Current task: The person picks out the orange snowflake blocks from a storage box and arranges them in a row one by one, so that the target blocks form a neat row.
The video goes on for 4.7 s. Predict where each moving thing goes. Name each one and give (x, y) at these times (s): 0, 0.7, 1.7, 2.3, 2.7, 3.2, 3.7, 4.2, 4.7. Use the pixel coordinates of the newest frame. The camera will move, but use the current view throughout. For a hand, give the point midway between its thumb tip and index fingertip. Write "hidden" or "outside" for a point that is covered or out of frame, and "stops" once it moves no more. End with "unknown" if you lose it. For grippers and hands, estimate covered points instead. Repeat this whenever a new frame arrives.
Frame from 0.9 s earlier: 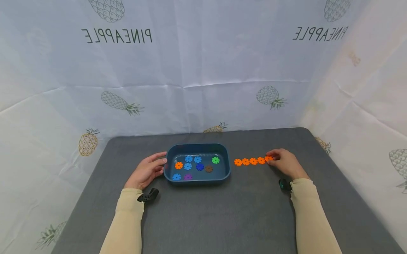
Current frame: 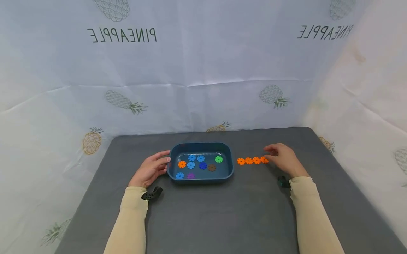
orange snowflake block: (182, 164) (182, 164) (180, 165) (184, 162) (191, 155) (211, 149) (248, 151) (275, 155) (281, 157)
right hand: (265, 155) (197, 155) (176, 168) (179, 166) (187, 160) (209, 152) (247, 152) (275, 156) (281, 158)

